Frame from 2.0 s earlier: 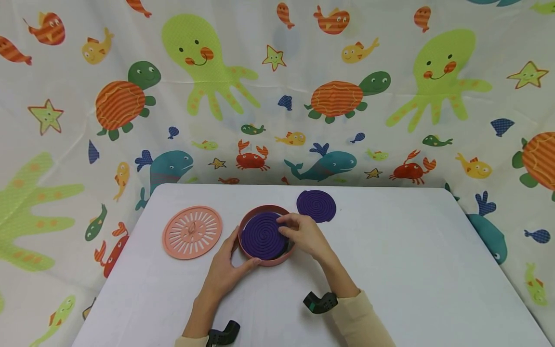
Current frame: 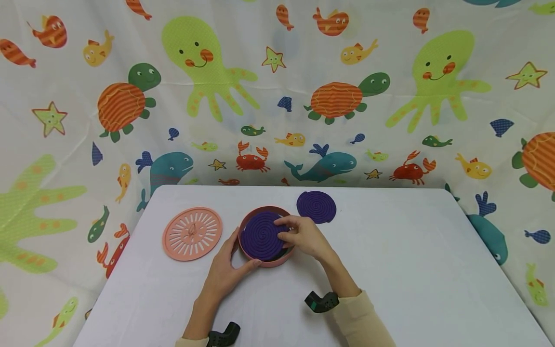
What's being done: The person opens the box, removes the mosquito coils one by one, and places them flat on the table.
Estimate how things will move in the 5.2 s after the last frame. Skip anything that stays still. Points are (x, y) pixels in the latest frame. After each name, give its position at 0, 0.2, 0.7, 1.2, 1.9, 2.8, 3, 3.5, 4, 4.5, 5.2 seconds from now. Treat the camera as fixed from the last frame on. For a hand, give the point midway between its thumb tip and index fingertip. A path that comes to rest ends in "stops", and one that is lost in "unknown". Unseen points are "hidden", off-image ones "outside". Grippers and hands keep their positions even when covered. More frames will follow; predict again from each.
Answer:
purple spiral mosquito coil: (265, 235) (265, 235) (269, 229) (277, 221) (295, 209) (322, 198) (328, 196) (339, 195) (345, 195) (351, 197) (355, 200)
right hand: (272, 232) (273, 231) (278, 226) (288, 219) (306, 209) (334, 200) (340, 198) (351, 198) (356, 199) (362, 202) (364, 206)

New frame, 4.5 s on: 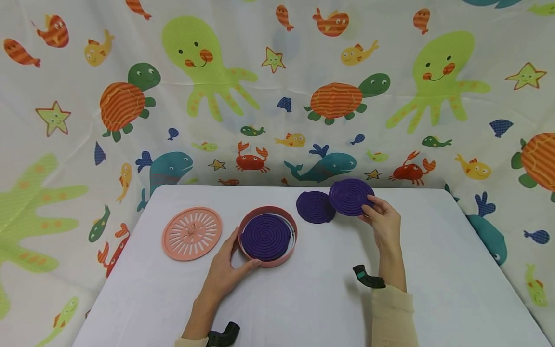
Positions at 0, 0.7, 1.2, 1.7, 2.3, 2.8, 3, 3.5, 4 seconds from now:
right hand: (361, 202) (364, 206) (366, 207) (366, 209) (366, 210) (367, 211) (368, 211) stops

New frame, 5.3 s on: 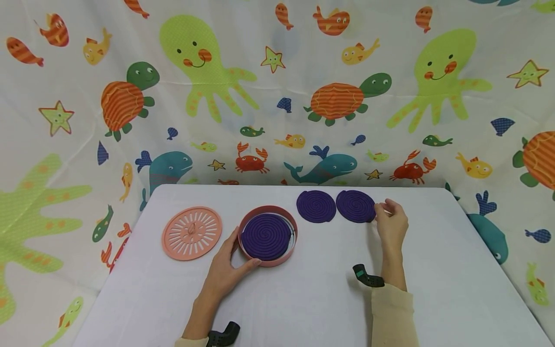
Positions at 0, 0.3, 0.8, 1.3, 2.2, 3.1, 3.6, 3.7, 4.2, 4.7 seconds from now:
right hand: (380, 202) (382, 199) (382, 194) (378, 191) (371, 187) (354, 187) (337, 190) (333, 191) (307, 198) (289, 207)

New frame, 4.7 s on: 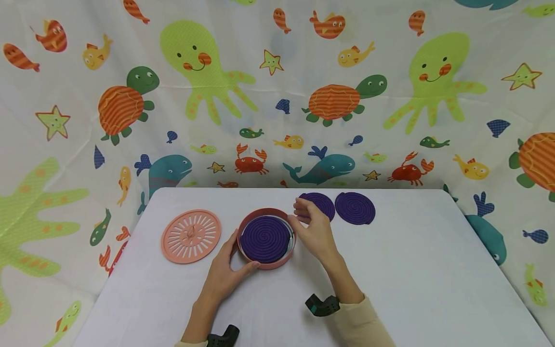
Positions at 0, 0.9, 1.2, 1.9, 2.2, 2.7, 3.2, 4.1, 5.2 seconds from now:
right hand: (287, 209) (273, 222) (272, 224) (268, 229) (267, 231) (265, 232) (265, 230) (269, 228) (270, 234)

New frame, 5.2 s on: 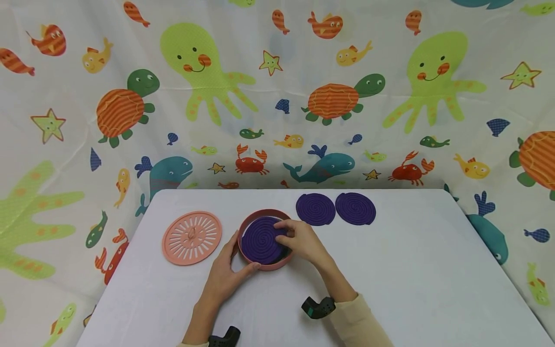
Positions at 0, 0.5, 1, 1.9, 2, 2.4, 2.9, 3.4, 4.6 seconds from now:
purple spiral mosquito coil: (264, 240) (264, 240) (264, 239) (270, 231) (272, 229) (278, 225) (283, 220) (293, 213) (326, 200)
right hand: (270, 234) (269, 236) (269, 237) (278, 228) (280, 227) (286, 222) (293, 218) (304, 213) (340, 200)

